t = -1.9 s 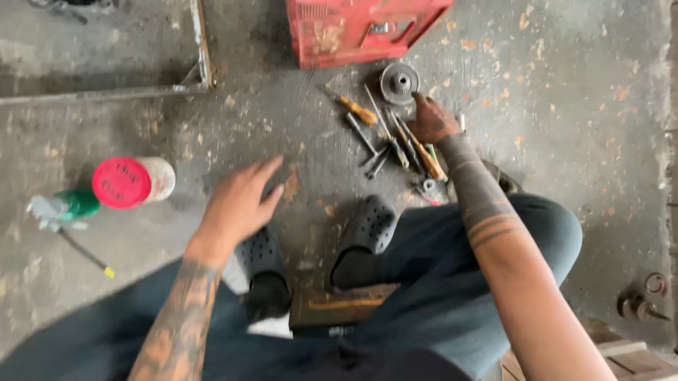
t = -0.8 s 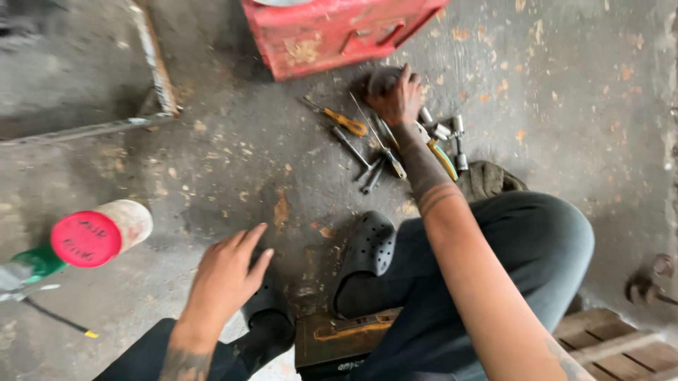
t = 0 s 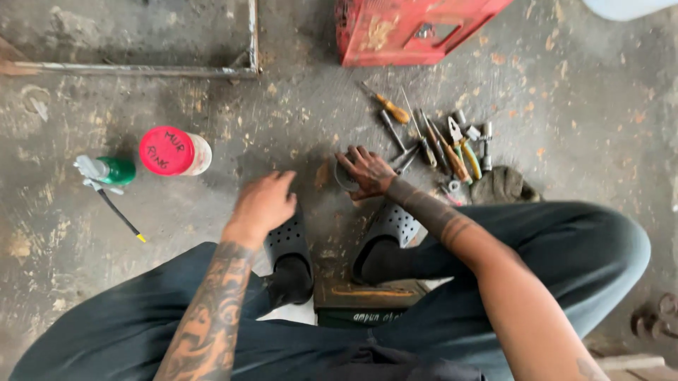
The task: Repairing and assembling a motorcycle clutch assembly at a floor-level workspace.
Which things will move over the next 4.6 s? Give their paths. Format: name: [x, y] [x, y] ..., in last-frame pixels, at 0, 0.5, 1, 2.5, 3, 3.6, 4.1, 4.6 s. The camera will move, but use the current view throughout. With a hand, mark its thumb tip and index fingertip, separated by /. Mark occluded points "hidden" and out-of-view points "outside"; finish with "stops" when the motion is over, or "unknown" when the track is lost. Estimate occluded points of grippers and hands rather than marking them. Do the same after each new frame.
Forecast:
threaded clutch compressor bolt with wing nut: [487, 147] [487, 147] [476, 142] [334, 165] [286, 95] [354, 108] stops
left hand: [292, 197]/[291, 175] [283, 198]/[283, 175] [329, 186]/[323, 166] [373, 106]/[383, 113] [320, 94]/[321, 102] [370, 117]/[369, 120] [356, 117]/[360, 118] [360, 119]/[358, 126]
right hand: [354, 195]/[337, 151] [351, 186]/[342, 140] [465, 155]/[481, 153] [409, 79]/[402, 78] [348, 80]/[341, 55] [422, 84]/[389, 63] [381, 68]/[363, 83] [395, 61]/[383, 103]

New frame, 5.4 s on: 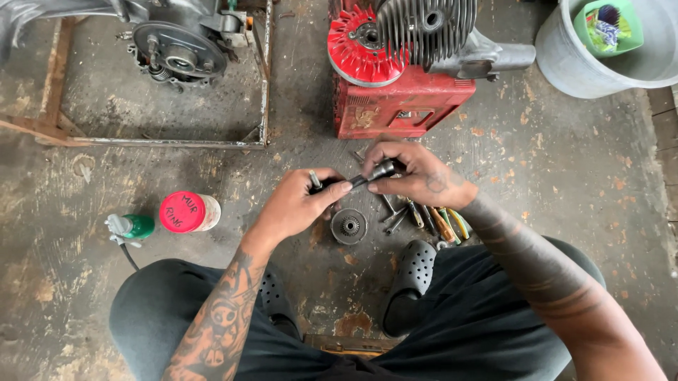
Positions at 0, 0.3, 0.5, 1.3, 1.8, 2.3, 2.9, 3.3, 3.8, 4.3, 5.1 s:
round metal clutch assembly: [349, 225] [349, 225] [349, 225] [349, 225] [349, 225] [346, 224] [355, 226] [400, 144] [470, 185] [475, 190] [451, 217]
threaded clutch compressor bolt with wing nut: [329, 185] [332, 193] [336, 197] [323, 180] [306, 151] [265, 147] [258, 163] [316, 152] [369, 183] [403, 194] [395, 201]
socket-shaped steel sleeve nut: [385, 168] [376, 173] [382, 172] [376, 166] [355, 195] [349, 190] stops
left hand: [344, 187]/[347, 194] [345, 181]/[345, 199] [343, 181]/[343, 203] [332, 164]/[339, 179] [318, 159]/[317, 143] [275, 161]/[265, 130] [252, 173]/[265, 145] [310, 162]/[316, 122] [378, 198]/[372, 163] [407, 210]/[405, 164] [402, 219]/[396, 167]
right hand: [370, 192]/[365, 177] [376, 152]/[386, 192] [373, 185]/[369, 177] [369, 186]/[370, 164] [352, 202]/[354, 191] [338, 246]/[368, 204] [342, 227]/[370, 202] [431, 108]/[422, 99] [526, 141]/[472, 135] [521, 150]/[480, 145] [447, 216]/[438, 119]

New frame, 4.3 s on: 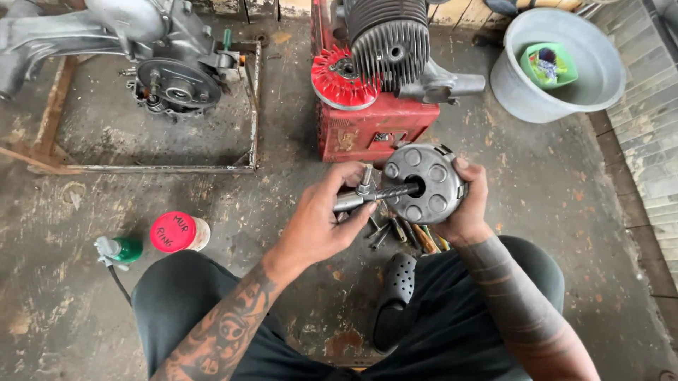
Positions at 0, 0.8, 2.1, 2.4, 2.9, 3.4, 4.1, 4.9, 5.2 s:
round metal clutch assembly: [421, 184] [395, 187] [351, 211] [307, 210] [274, 212] [299, 201] [323, 207] [219, 191] [218, 178]
threaded clutch compressor bolt with wing nut: [368, 196] [361, 202] [375, 206] [381, 193] [351, 224] [357, 225] [291, 210] [233, 197] [260, 177]
socket-shaped steel sleeve nut: [328, 213] [328, 213] [328, 213] [328, 213] [328, 213] [328, 213] [329, 212] [329, 211] [338, 180]
left hand: [372, 210]/[366, 170] [369, 219]/[359, 172] [341, 199]/[355, 203] [342, 198]/[344, 176] [357, 230]/[349, 205] [355, 229]/[356, 201] [310, 192]/[344, 190] [179, 192]/[210, 179] [203, 173]/[233, 162]
right hand: [463, 158]/[432, 158] [403, 210]/[394, 136] [349, 255]/[374, 150] [344, 246]/[385, 129] [386, 277]/[432, 146] [381, 274]/[432, 149] [322, 260]/[347, 163] [331, 223]/[326, 209] [346, 189]/[341, 182]

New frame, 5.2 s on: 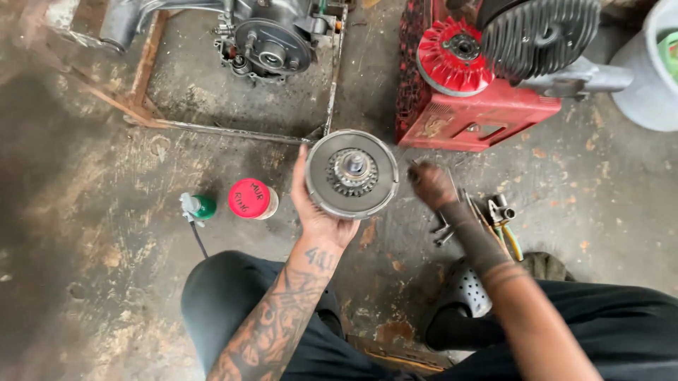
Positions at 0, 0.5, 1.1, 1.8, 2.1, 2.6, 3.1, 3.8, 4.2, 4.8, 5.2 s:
round metal clutch assembly: [352, 175] [422, 187] [429, 200] [426, 204] [426, 205] [423, 207] [425, 210] [421, 210] stops
threaded clutch compressor bolt with wing nut: [356, 165] [433, 179] [438, 196] [436, 201] [438, 199] [436, 204] [436, 205] [431, 206] stops
socket-shaped steel sleeve nut: [413, 171] [497, 164] [479, 199] [478, 204] [480, 208] [465, 217] [478, 211] [474, 214] [466, 215] [457, 219] [464, 216]
left hand: [302, 154]/[329, 145] [385, 155]/[412, 156] [399, 166]/[415, 170] [403, 169]/[413, 173] [402, 171]/[413, 176] [400, 171]/[414, 176] [403, 175]/[416, 179] [402, 175]/[415, 182] [398, 174]/[415, 181] stops
right hand: [414, 181]/[409, 172] [498, 183]/[514, 144] [480, 207]/[479, 184] [477, 216]/[478, 155] [480, 218]/[482, 143] [471, 207]/[478, 160] [470, 223]/[460, 158] [471, 213]/[464, 166] [475, 207]/[471, 169] [466, 222]/[475, 176] [469, 208]/[469, 160]

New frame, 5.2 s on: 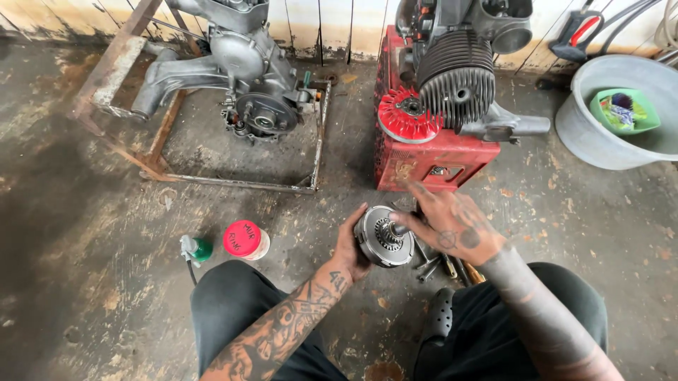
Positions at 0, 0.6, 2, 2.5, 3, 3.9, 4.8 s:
round metal clutch assembly: [385, 236] [384, 234] [386, 234] [385, 234] [384, 236] [388, 242] [393, 225]
threaded clutch compressor bolt with wing nut: [393, 232] [393, 230] [394, 230] [394, 229] [389, 231] hidden [371, 229]
socket-shaped steel sleeve nut: [402, 228] [400, 225] [400, 225] [405, 222] [401, 222] hidden [416, 223]
left hand: [362, 206]/[382, 213] [363, 203]/[382, 211] [363, 204]/[381, 212] [364, 204]/[384, 213] [363, 203]/[383, 213] [375, 207]/[388, 222] [360, 211]/[381, 184]
right hand: [403, 219]/[401, 183] [403, 219]/[398, 187] [394, 213]/[407, 204] [406, 235]/[390, 204] [400, 229]/[403, 211] [419, 234]/[418, 227] [417, 224]/[421, 216]

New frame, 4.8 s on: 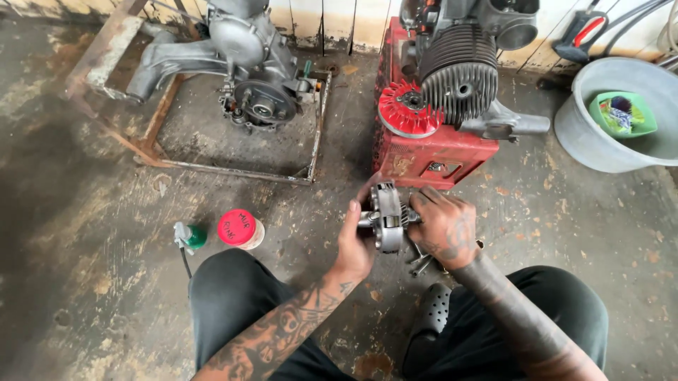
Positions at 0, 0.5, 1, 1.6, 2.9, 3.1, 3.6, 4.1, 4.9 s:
round metal clutch assembly: [388, 217] [391, 234] [400, 250] [396, 258] [377, 239] [368, 215] [369, 238] [367, 213] [364, 219]
threaded clutch compressor bolt with wing nut: [366, 220] [357, 240] [363, 247] [358, 242] [351, 213] [342, 202] [349, 208] [339, 203] [334, 203]
socket-shaped steel sleeve nut: [411, 216] hidden hidden hidden hidden [387, 232] hidden hidden [386, 235]
left hand: [355, 202]/[377, 175] [383, 230]/[382, 194] [405, 248]/[414, 228] [401, 253]/[415, 243] [388, 213]/[399, 201] [364, 180]/[369, 175] [383, 210]/[396, 204] [365, 178]/[370, 173] [362, 188]/[367, 185]
right hand: [412, 217]/[416, 209] [394, 235]/[412, 231] [408, 251]/[420, 219] [403, 248]/[412, 224] [391, 273]/[384, 263] [377, 240]/[391, 223] [371, 281]/[357, 262] [374, 236]/[387, 219] [359, 247]/[375, 238]

